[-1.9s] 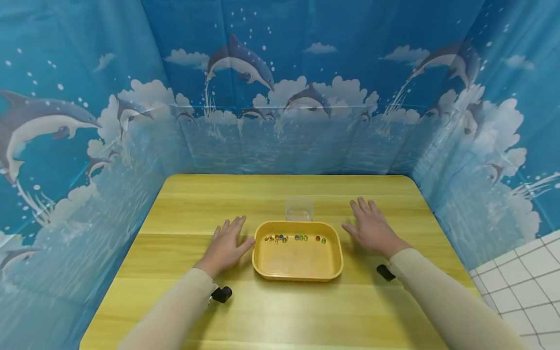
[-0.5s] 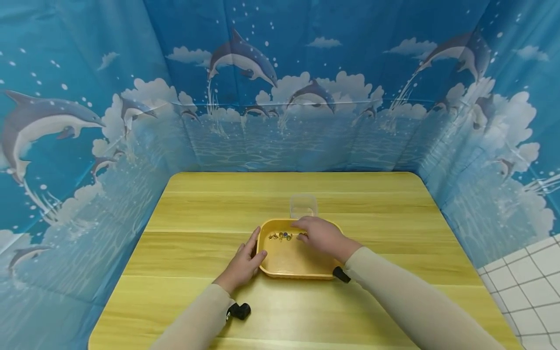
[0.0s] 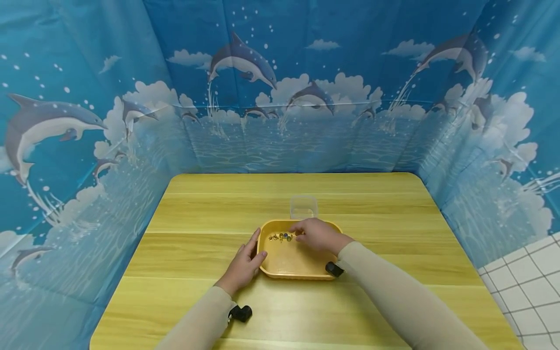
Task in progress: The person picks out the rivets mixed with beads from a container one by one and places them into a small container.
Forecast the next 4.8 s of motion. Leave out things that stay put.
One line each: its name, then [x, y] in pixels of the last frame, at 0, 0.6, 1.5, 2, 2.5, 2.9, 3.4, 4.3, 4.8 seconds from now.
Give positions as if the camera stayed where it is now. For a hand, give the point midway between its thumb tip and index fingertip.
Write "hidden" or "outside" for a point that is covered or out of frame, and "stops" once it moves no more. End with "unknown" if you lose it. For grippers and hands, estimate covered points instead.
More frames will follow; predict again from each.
right hand: [301, 235] [301, 237] [301, 243] [299, 245] [299, 245] [299, 245] [299, 245] [296, 245] [292, 243]

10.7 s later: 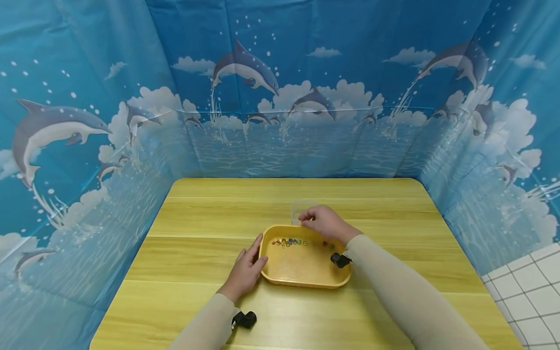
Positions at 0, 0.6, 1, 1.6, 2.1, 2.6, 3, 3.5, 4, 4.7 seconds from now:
right hand: [309, 222] [312, 214] [310, 212] [309, 212] [307, 211] [297, 226] [295, 235] [296, 244] [293, 245] [291, 249]

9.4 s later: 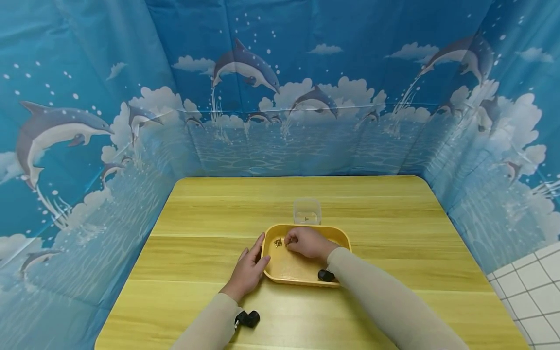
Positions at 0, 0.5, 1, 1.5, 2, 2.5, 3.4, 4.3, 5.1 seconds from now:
small metal rivet: [286, 245] [289, 237] [298, 218] [303, 212] [303, 209] [303, 209] [304, 210] hidden hidden
right hand: [295, 246] [298, 235] [306, 220] [310, 212] [311, 210] [311, 210] [312, 210] [312, 209] [297, 216]

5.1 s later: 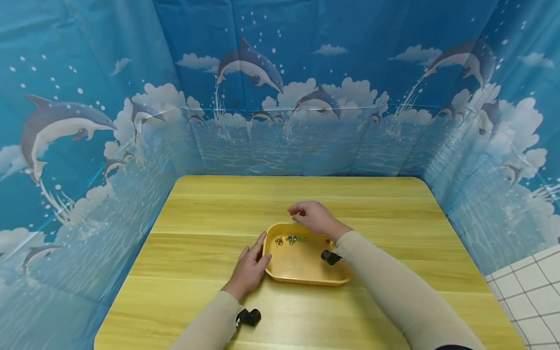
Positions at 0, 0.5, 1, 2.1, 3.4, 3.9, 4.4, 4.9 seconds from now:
right hand: [298, 215] [292, 231] [290, 236] [294, 241] [290, 242] [295, 240] [301, 238] [303, 241]

